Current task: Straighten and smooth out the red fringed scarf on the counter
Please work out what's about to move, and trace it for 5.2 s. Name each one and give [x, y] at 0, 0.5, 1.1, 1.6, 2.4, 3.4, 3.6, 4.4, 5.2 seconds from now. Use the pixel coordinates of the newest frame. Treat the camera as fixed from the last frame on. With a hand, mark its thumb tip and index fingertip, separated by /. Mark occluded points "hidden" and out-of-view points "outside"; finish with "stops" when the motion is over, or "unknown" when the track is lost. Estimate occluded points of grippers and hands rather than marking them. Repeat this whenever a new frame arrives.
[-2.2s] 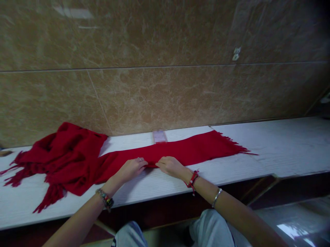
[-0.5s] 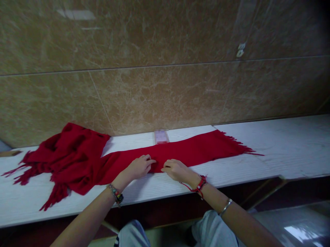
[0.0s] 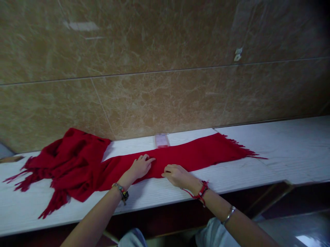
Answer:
left hand: [151, 164]/[155, 159] [152, 164]/[154, 157] [151, 166]/[151, 156] [146, 184]/[151, 170] [143, 175]/[146, 176] [145, 176]/[151, 172] [147, 178]/[156, 174] [145, 167]/[150, 161] [143, 160]/[145, 155]
right hand: [165, 177]/[164, 178] [165, 176]/[164, 178] [164, 177]/[159, 166] [164, 179]/[160, 174] [155, 173]/[155, 175] [160, 181]/[158, 181] stops

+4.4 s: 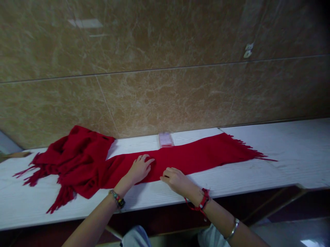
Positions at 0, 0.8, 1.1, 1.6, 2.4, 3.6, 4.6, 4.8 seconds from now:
left hand: [150, 165]/[154, 159] [147, 159]/[149, 154] [150, 163]/[152, 155] [141, 182]/[146, 175] [138, 180]/[143, 179] [140, 175]/[150, 171] [128, 182]/[133, 182] [128, 187]/[141, 182]
right hand: [164, 181]/[163, 182] [163, 180]/[163, 182] [164, 180]/[163, 181] [164, 178]/[163, 178] [157, 179]/[158, 181] [156, 182]/[150, 183] [144, 183]/[144, 185] [145, 186]/[144, 186]

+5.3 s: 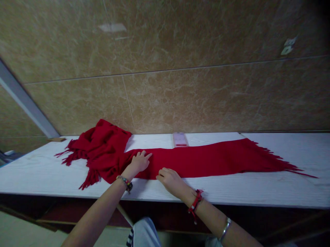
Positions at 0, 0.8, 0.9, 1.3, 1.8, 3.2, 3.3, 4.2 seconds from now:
left hand: [148, 160]/[152, 154] [158, 165]/[162, 158] [155, 166]/[159, 159] [137, 175]/[142, 172] [136, 173]/[140, 175] [141, 190]/[149, 181] [141, 190]/[150, 181] [142, 187]/[149, 181]
right hand: [159, 180]/[159, 181] [159, 180]/[159, 181] [159, 179]/[159, 181] [160, 175]/[158, 177] [151, 175]/[152, 178] [156, 167]/[149, 169] [152, 172]/[144, 176] [161, 164]/[150, 167]

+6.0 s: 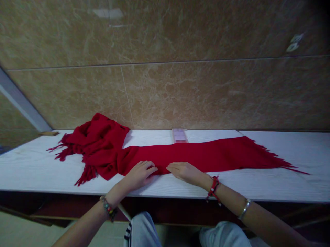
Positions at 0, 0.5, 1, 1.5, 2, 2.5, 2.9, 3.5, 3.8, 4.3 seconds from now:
left hand: [152, 176]/[157, 171] [155, 170]/[156, 172] [152, 173]/[158, 174] [154, 176]/[163, 176] [158, 166]/[165, 165] [149, 174]/[152, 171] [148, 174]/[149, 175] [152, 164]/[160, 162] [152, 170]/[161, 169] [152, 164]/[163, 164]
right hand: [173, 174]/[166, 171] [169, 171]/[170, 174] [171, 176]/[167, 178] [172, 176]/[167, 178] [173, 175]/[166, 175] [162, 173]/[162, 174] [162, 175]/[162, 176] [165, 179]/[162, 179] stops

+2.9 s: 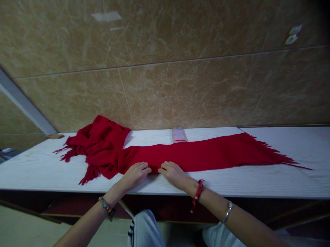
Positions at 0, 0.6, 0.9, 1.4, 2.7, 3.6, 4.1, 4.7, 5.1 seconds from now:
left hand: [147, 172]/[149, 173] [152, 162]/[159, 161] [151, 168]/[160, 168] [151, 163]/[162, 162] [141, 172]/[147, 168] [137, 174]/[146, 174] [149, 181]/[156, 175] stops
right hand: [161, 173]/[161, 174] [164, 177]/[161, 176] [163, 177]/[162, 176] [163, 176]/[162, 177] [163, 172]/[161, 172] [160, 176]/[158, 176] [162, 168]/[153, 171] [159, 159]/[150, 162] [154, 160]/[144, 163]

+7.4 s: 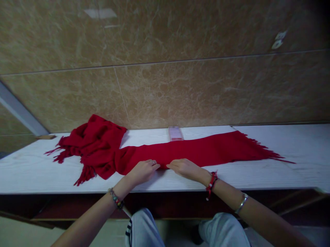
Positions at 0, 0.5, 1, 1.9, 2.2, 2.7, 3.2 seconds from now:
left hand: [155, 171]/[160, 168] [157, 168]/[158, 169] [158, 176]/[163, 174] [165, 170]/[163, 156] [167, 161]/[165, 148] [169, 150]/[166, 141] [169, 144]/[167, 143]
right hand: [173, 169]/[167, 168] [170, 168]/[172, 170] [176, 174]/[171, 176] [174, 167]/[172, 155] [182, 156]/[183, 145] [185, 165]/[182, 157] [178, 168]/[171, 163]

